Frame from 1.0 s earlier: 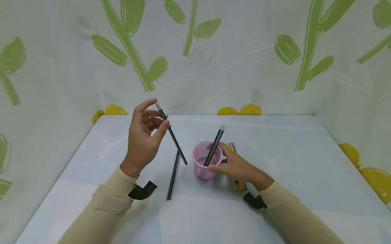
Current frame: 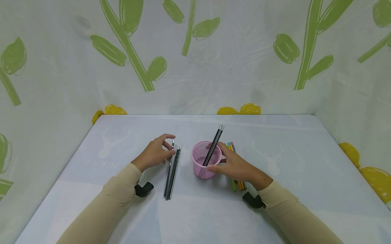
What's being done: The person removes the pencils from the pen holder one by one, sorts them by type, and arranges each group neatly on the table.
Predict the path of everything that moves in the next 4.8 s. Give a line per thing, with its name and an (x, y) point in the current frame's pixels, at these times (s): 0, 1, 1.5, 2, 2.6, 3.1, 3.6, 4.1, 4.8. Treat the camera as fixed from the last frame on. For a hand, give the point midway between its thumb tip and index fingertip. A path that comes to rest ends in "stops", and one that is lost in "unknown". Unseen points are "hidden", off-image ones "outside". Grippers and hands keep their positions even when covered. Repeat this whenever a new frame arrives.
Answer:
black pencil with silver end: (211, 146) (211, 146) (211, 146) (211, 146) (211, 146) (212, 145) (210, 145) (202, 144) (190, 139)
left hand: (173, 145) (176, 150) (176, 151) (183, 136) (211, 127) (218, 127) (215, 129) (204, 133) (183, 123)

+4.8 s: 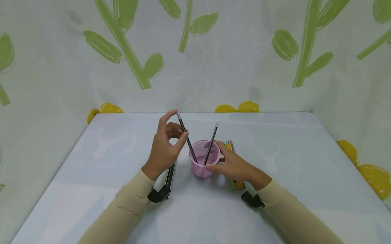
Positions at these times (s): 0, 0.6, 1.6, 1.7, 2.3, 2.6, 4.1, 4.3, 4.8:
black pencil with silver end: (188, 138) (169, 133) (168, 164) (167, 165) (165, 169) (166, 170) stops
left hand: (181, 123) (155, 110) (170, 138) (170, 140) (171, 147) (171, 148) (176, 148) (174, 145) (193, 134)

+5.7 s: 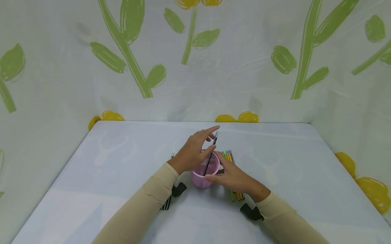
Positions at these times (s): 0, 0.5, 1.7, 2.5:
black pencil with silver end: (211, 154) (207, 153) (177, 134) (162, 168)
left hand: (216, 137) (212, 137) (170, 112) (164, 145)

